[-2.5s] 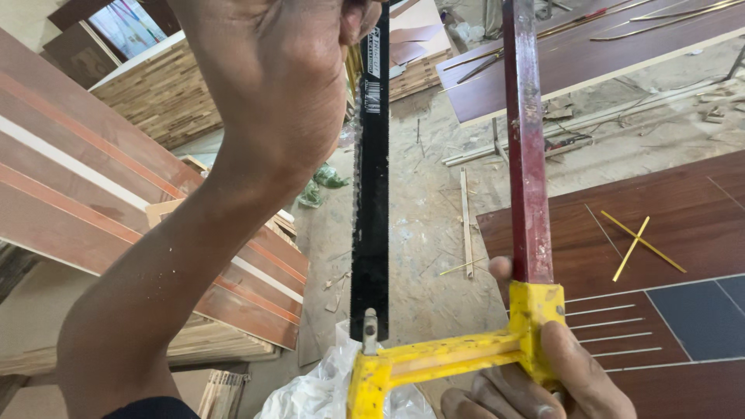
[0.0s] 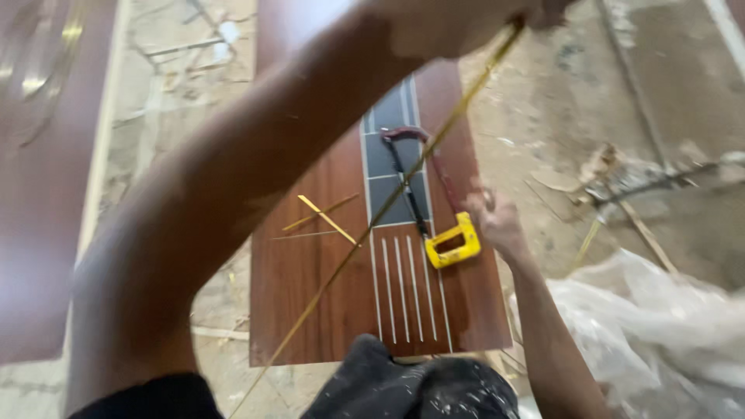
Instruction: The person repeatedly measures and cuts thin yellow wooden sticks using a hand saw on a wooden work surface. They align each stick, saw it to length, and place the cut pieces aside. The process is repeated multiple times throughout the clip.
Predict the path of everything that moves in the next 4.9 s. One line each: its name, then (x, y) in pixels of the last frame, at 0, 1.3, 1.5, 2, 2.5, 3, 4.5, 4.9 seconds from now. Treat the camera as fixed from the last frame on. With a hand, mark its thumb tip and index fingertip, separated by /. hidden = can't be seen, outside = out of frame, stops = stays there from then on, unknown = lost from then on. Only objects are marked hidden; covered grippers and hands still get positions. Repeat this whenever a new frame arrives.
hacksaw with yellow handle and red frame: (431, 196) (431, 196) (431, 196) (431, 196) (431, 196) (431, 196) (519, 256) (657, 327)
long thin yellow strip: (378, 218) (245, 348) (325, 330) (321, 331) (274, 310) (261, 308) (335, 310) (368, 307)
short yellow stick: (329, 221) (329, 221) (329, 221) (329, 221) (329, 221) (338, 219) (296, 272) (296, 272)
left hand: outside (346, 334)/(351, 328) (308, 338)/(311, 332) (306, 335)/(316, 326) (313, 313)/(320, 308) (329, 198)/(327, 191) (427, 316)/(430, 309) (481, 322)/(482, 307)
right hand: (473, 192)/(469, 172) (508, 246)/(500, 247) (518, 281)/(510, 282) (501, 308)/(497, 309) (486, 295)/(481, 296) (467, 292)/(465, 297) (577, 301)/(563, 283) outside

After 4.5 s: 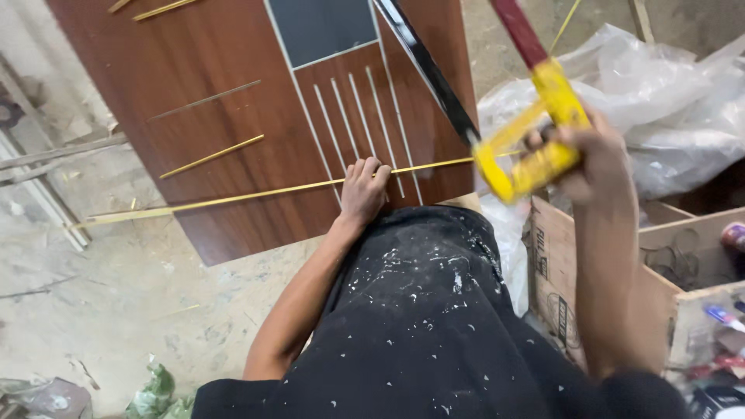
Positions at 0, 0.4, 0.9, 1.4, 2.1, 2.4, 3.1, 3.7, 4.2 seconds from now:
hacksaw with yellow handle and red frame: (501, 81) (666, 156) (542, 142) (528, 152) (521, 159) (523, 154) (510, 136) (515, 167) (511, 136)
long thin yellow strip: (279, 191) (317, 179) (342, 177) (347, 178) (353, 176) (338, 174) (339, 173) (338, 174) (337, 161)
left hand: (389, 172)/(391, 164) (450, 165)/(451, 149) (467, 169)/(475, 158) (469, 167)/(477, 157) (475, 166)/(479, 155) (478, 159)/(484, 148) (481, 152)/(487, 144) (479, 153)/(486, 143) (477, 133)/(482, 126)
right hand: (569, 133)/(553, 109) (706, 299)/(682, 246) (553, 268)/(552, 259) (539, 270)/(550, 239) (521, 257)/(534, 225) (522, 249)/(533, 213) (499, 217)/(506, 206) (514, 245)/(523, 231) (510, 228)/(517, 221)

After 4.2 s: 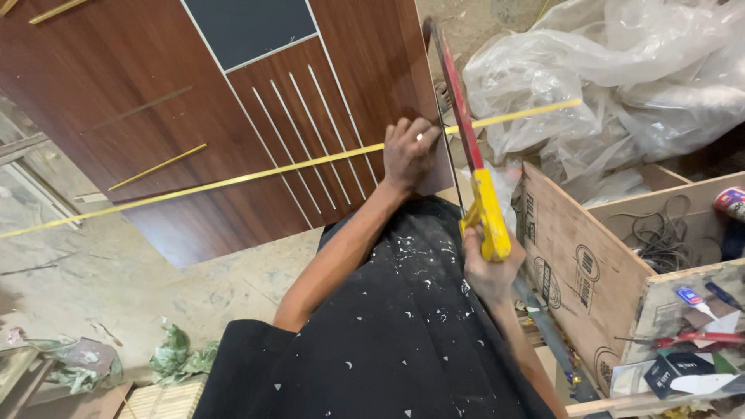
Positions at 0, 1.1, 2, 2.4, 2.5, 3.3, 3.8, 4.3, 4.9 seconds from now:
hacksaw with yellow handle and red frame: (468, 142) (472, 58) (463, 81) (464, 73) (466, 72) (451, 76) (455, 75) (450, 71) (449, 63)
long thin yellow strip: (289, 168) (277, 139) (273, 127) (276, 127) (272, 129) (230, 134) (206, 138) (195, 144) (195, 137)
left hand: (439, 131)/(443, 123) (437, 94)/(438, 85) (434, 74)/(434, 67) (432, 77)/(432, 72) (431, 79)/(432, 74) (424, 78)/(430, 67) (422, 87)/(426, 73) (424, 79)/(427, 67) (429, 73)/(432, 61)
right hand: (471, 232)/(479, 223) (478, 162)/(487, 154) (471, 181)/(472, 177) (472, 170)/(477, 170) (476, 167)/(480, 169) (454, 153)/(459, 131) (458, 156)/(464, 135) (449, 156)/(450, 148) (449, 131)/(451, 112)

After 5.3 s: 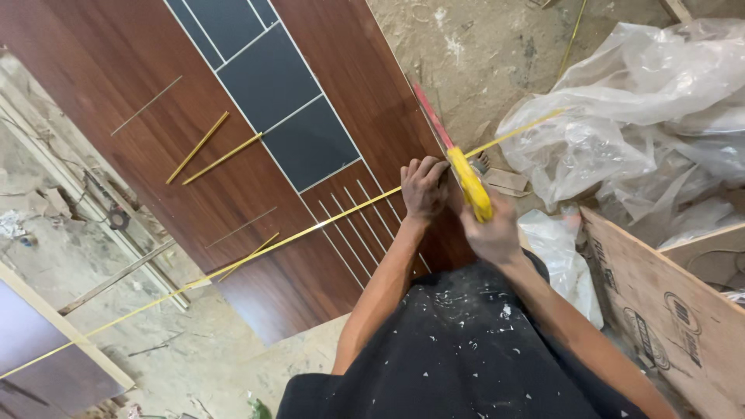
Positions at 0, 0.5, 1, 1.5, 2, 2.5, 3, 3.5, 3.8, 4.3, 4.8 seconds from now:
hacksaw with yellow handle and red frame: (453, 151) (464, 140) (401, 67) (372, 100) stops
long thin yellow strip: (279, 243) (245, 264) (250, 274) (216, 301) (247, 284) (260, 270) (266, 280) (265, 297) (262, 301) stops
short yellow stick: (248, 257) (248, 257) (248, 257) (248, 257) (248, 257) (245, 260) (403, 153) (413, 232) (415, 239) (410, 245) (406, 244)
short yellow stick: hidden hidden hidden (489, 195) (489, 124) (270, 134) stops
left hand: (449, 168)/(451, 158) (448, 162)/(446, 157) (453, 190)/(452, 179) (463, 203)/(466, 193) (473, 227)/(471, 216) (468, 219)/(465, 207) (448, 221)/(451, 212) (451, 241)/(451, 234) (447, 238)/(451, 228) (449, 244)/(447, 228) (452, 245)/(454, 230)
right hand: (469, 210)/(468, 192) (478, 201)/(482, 204) (460, 118)/(464, 77) (458, 192)/(456, 193) (425, 152)/(414, 141) (260, 246)/(243, 244) (448, 172)/(443, 165) (479, 227)/(468, 217) (477, 225)/(471, 217) (469, 223)/(464, 219) (475, 228)/(470, 215)

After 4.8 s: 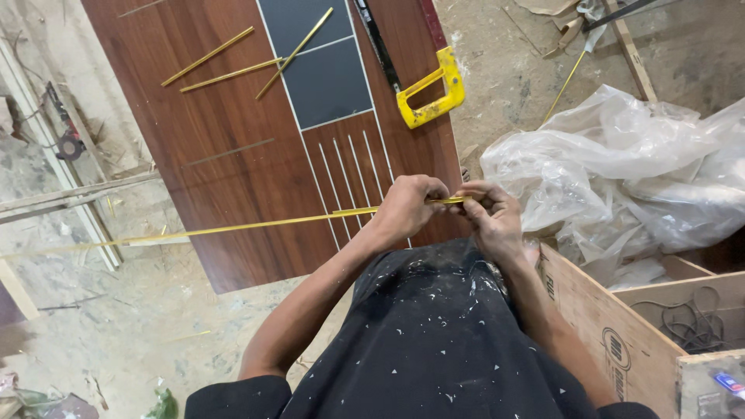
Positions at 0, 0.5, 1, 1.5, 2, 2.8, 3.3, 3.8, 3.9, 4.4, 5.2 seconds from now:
hacksaw with yellow handle and red frame: (411, 44) (411, 44) (411, 44) (411, 44) (411, 44) (411, 44) (411, 44) (411, 44) (411, 44) (411, 44) (581, 51)
long thin yellow strip: (233, 228) (242, 228) (246, 227) (247, 229) (226, 231) (264, 215) (292, 211) (299, 214) (289, 220) (203, 248) (264, 179)
short yellow stick: (396, 206) (395, 206) (396, 207) (396, 208) (425, 206) (494, 199) (517, 187) (520, 190) (528, 169) (348, 150) (348, 146)
left hand: (443, 208)/(448, 195) (455, 203)/(459, 191) (461, 207)/(464, 197) (465, 207)/(468, 198) (481, 200)/(478, 189) (459, 206)/(456, 197) (426, 204)/(418, 196) (429, 207)/(423, 204) (429, 211)/(424, 208) (417, 239)/(414, 238) (420, 154)/(420, 155)
right hand: (466, 201)/(464, 188) (471, 200)/(470, 191) (473, 205)/(472, 200) (472, 206)/(476, 202) (508, 195)/(510, 192) (476, 205)/(467, 187) (503, 197)/(491, 185) (505, 196)/(500, 183) (498, 175)/(494, 162) (371, 116)/(373, 93) (587, 208)/(587, 142)

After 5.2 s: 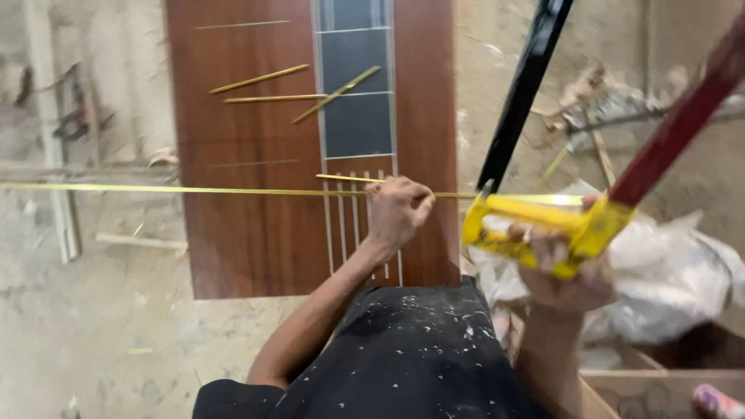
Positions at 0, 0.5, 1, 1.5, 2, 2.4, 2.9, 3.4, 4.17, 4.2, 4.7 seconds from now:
hacksaw with yellow handle and red frame: (588, 140) (534, 171) (523, 173) (545, 210) (619, 273) (515, 245) (493, 246) (492, 246) (488, 238) (486, 241) (484, 223)
long thin yellow strip: (285, 192) (339, 190) (342, 195) (341, 198) (338, 222) (343, 224) (346, 224) (343, 224) (337, 221) stops
left hand: (432, 200)/(431, 201) (476, 197)/(470, 190) (486, 202)/(481, 195) (475, 207)/(469, 204) (454, 234)/(458, 230) (452, 239)/(458, 233) (461, 236)/(462, 233) stops
right hand: (580, 267)/(584, 212) (486, 290)/(499, 262) (484, 292)/(503, 263) (512, 346)/(526, 312) (589, 396)/(601, 361) (521, 347)/(528, 345) (493, 333)/(504, 312) (489, 333)/(499, 311) (483, 313)/(490, 292) (483, 313)/(490, 291) (482, 295)/(488, 271)

